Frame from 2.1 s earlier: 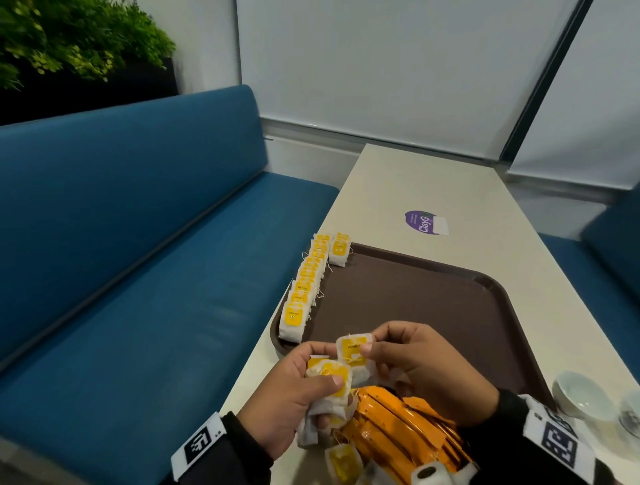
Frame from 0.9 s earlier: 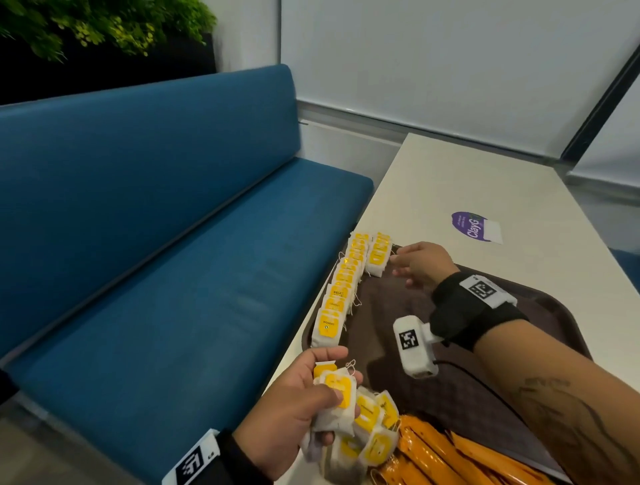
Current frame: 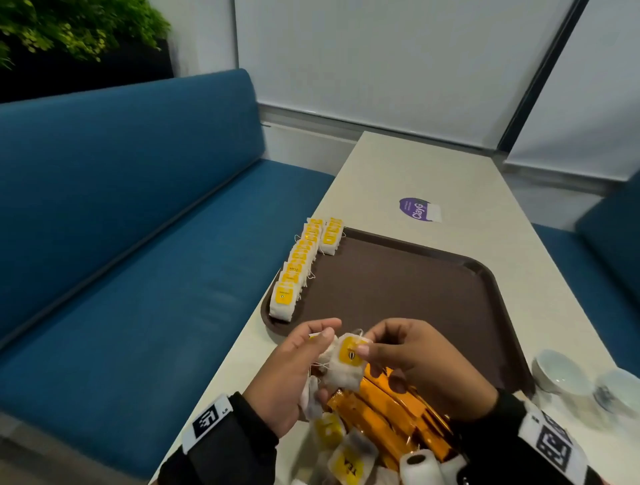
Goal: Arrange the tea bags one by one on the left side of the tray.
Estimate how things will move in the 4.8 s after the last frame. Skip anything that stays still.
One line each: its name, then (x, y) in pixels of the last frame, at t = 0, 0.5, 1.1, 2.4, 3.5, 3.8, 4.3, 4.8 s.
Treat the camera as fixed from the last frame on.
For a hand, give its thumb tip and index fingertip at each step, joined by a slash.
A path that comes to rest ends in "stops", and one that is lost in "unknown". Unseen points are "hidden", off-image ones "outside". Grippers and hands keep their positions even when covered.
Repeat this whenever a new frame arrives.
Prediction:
first bunch of tea bags: (315, 385) (287, 340) (278, 348) hidden hidden hidden hidden hidden
yellow-tagged tea bag: (347, 360) (339, 246) (335, 244) (325, 237) hidden hidden hidden hidden
yellow-tagged tea bag: hidden hidden (285, 338) (325, 298) (326, 248) stops
yellow-tagged tea bag: hidden hidden hidden hidden (271, 352) (306, 358) (344, 322) (335, 334)
left hand: (333, 330)/(346, 323) (291, 323)/(305, 318) (291, 338)/(301, 321) (313, 336)/(319, 328) (276, 343)/(295, 291) (301, 345)/(319, 289) (353, 332)/(349, 324) (325, 322)/(334, 318)
right hand: (354, 347)/(358, 352) (341, 236)/(345, 243) (336, 235)/(338, 237) (330, 288)/(337, 289) (323, 260)/(323, 253) (304, 377)/(318, 342) (353, 335)/(362, 325) (338, 331)/(339, 333)

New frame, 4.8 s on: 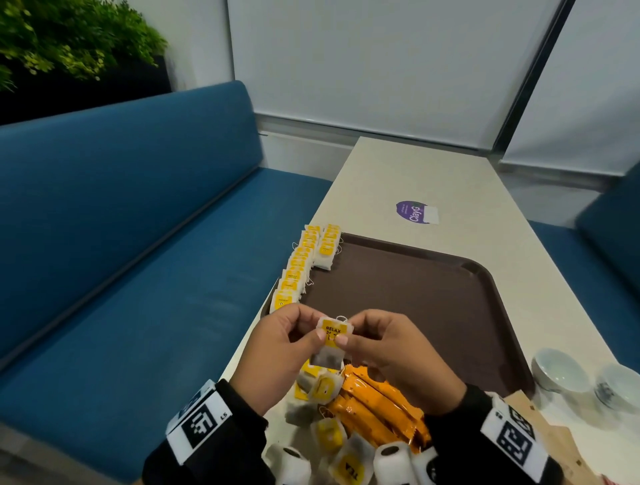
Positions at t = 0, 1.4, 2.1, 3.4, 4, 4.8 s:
second bunch of tea bags: (316, 387) (326, 381) (313, 389) (277, 361) (267, 359) (286, 382)
yellow-tagged tea bag: (332, 340) (323, 260) stops
yellow-tagged tea bag: hidden hidden hidden (310, 396) (301, 397) (297, 380)
left hand: (322, 329)/(331, 324) (317, 418)/(341, 344) (312, 411)/(315, 377) (294, 341)/(295, 329) (274, 341)/(278, 331) (301, 366)/(302, 355)
right hand: (335, 337)/(337, 339) (345, 390)/(340, 356) (364, 417)/(365, 378) (310, 375)/(311, 371) (316, 416)/(313, 412) (330, 398)/(329, 386)

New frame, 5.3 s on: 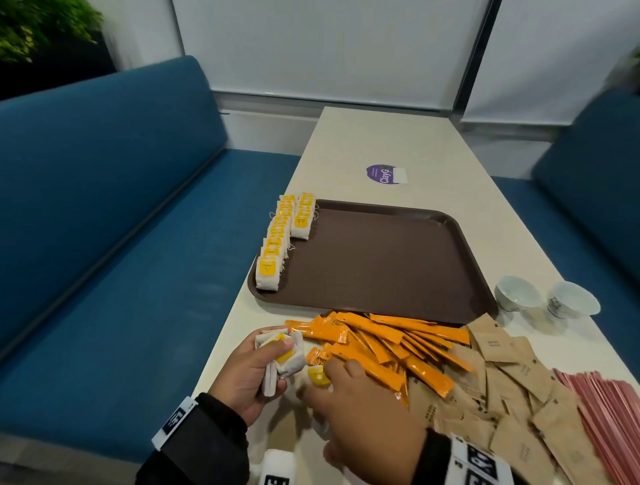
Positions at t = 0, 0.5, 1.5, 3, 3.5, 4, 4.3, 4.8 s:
second bunch of tea bags: (280, 357) (281, 355) (308, 345) (287, 322) (264, 311) (256, 315) (259, 315) (273, 321)
yellow-tagged tea bag: (319, 375) (342, 383) hidden hidden hidden hidden hidden hidden
yellow-tagged tea bag: hidden hidden hidden (302, 290) (306, 220) (302, 229) (298, 230) (291, 220)
yellow-tagged tea bag: hidden hidden hidden hidden (282, 280) (282, 280) (282, 280) (310, 303)
left hand: (293, 338)/(292, 329) (292, 335)/(294, 326) (312, 320)/(323, 307) (292, 289)/(309, 295) (267, 279)/(280, 278) (260, 288)/(275, 286) (263, 288)/(278, 284) (283, 296)/(303, 301)
right hand: (317, 429)/(294, 381) (344, 373)/(329, 366) (368, 391)/(355, 385) (316, 314)/(298, 289) (317, 215)/(312, 215) (306, 220)/(307, 220) (301, 220)/(304, 220) (317, 280)/(283, 293)

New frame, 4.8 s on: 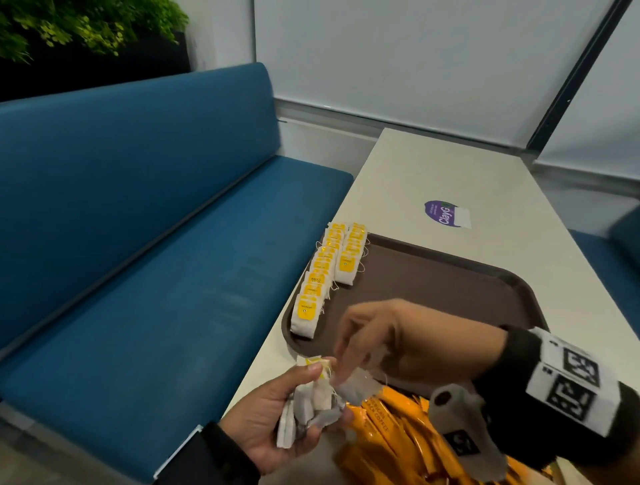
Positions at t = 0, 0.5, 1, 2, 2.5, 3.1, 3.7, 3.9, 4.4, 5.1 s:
second bunch of tea bags: (309, 400) (308, 393) (302, 406) (322, 405) (304, 381) (294, 384) (334, 441) (338, 449) (324, 409) (282, 386)
yellow-tagged tea bag: (357, 385) (375, 452) (372, 450) (349, 393) (360, 272) (345, 272) (352, 285) (352, 285) (352, 285) hidden
yellow-tagged tea bag: hidden hidden hidden hidden hidden hidden (336, 393) (356, 406) (376, 278) (343, 281)
left hand: (328, 372)/(348, 376) (322, 364)/(339, 358) (317, 377)/(332, 369) (358, 394)/(356, 359) (317, 361)/(330, 340) (310, 365)/(319, 343) (357, 424)/(368, 377) (356, 430)/(373, 390) (328, 390)/(349, 364) (293, 372)/(315, 348)
right hand: (370, 356)/(328, 371) (395, 370)/(380, 373) (362, 413)/(357, 404) (343, 402)/(344, 362) (365, 269)/(363, 271) (349, 259)/(351, 261) (345, 410)/(323, 374) (352, 422)/(346, 393) (374, 281)/(379, 275) (339, 278)/(348, 278)

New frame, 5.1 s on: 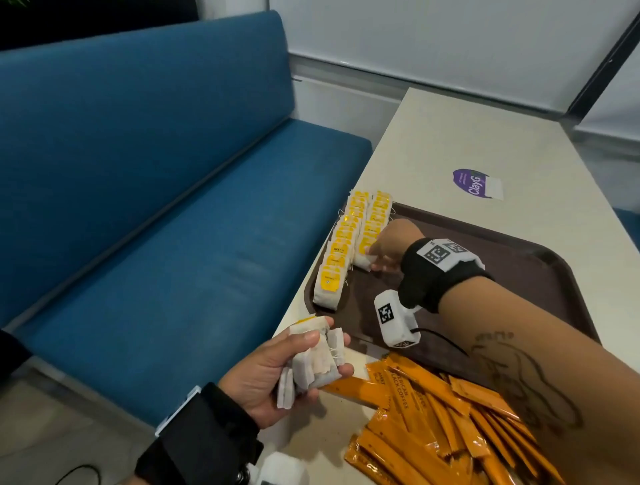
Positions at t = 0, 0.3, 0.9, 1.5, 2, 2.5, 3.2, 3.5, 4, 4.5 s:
second bunch of tea bags: (311, 360) (324, 365) (363, 411) (353, 407) (328, 372) (318, 371) (360, 413) (370, 406) (373, 394) (380, 402)
yellow-tagged tea bag: hidden hidden (367, 362) (368, 357) (371, 259) (363, 261) (374, 271) stops
yellow-tagged tea bag: hidden hidden hidden hidden hidden hidden (389, 387) (417, 368) (419, 366) (422, 396)
left hand: (326, 348)/(343, 322) (345, 360)/(356, 324) (391, 389)/(398, 363) (386, 386)/(384, 370) (348, 353)/(361, 336) (333, 354)/(352, 335) (390, 414)/(396, 354) (408, 390)/(399, 361) (394, 373)/(404, 345) (410, 408)/(413, 376)
right hand: (363, 249)/(373, 250) (350, 296)/(360, 291) (378, 357)/(383, 355) (370, 357)/(375, 351) (375, 256)/(379, 254) (368, 255)/(373, 253) (380, 379)/(385, 375) (420, 351)/(423, 350) (421, 389)/(416, 347) (410, 359)/(405, 369)

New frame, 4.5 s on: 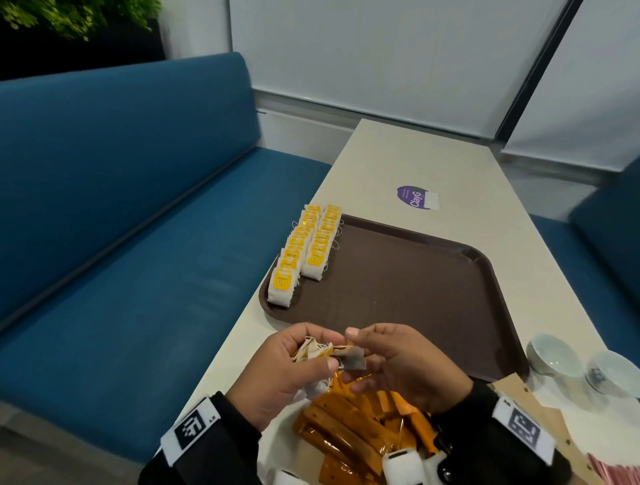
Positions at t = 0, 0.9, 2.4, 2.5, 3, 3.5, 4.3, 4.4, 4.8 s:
second bunch of tea bags: (314, 366) (266, 342) (302, 369) (305, 370) (305, 357) (277, 358) (269, 351) (270, 351) (289, 369)
yellow-tagged tea bag: (348, 357) (306, 278) (311, 268) (311, 268) (311, 268) (311, 268) hidden hidden hidden
yellow-tagged tea bag: hidden hidden (328, 351) (338, 345) (339, 343) (331, 270) (310, 272) stops
yellow-tagged tea bag: hidden hidden hidden hidden (314, 342) (287, 345) (283, 339) (286, 339) (310, 349)
left hand: (337, 366)/(343, 344) (277, 320)/(287, 304) (314, 322)/(325, 316) (319, 331)/(329, 320) (344, 357)/(328, 324) (293, 327)/(296, 315) (281, 333)/(290, 307) (284, 333)/(293, 306) (304, 335)/(317, 324)
right hand: (342, 331)/(341, 343) (318, 267)/(313, 267) (322, 370)/(324, 346) (334, 365)/(337, 339) (334, 339)/(342, 323) (336, 256)/(340, 258) (311, 263)/(319, 261) (302, 277)/(304, 273) (310, 343)/(314, 337)

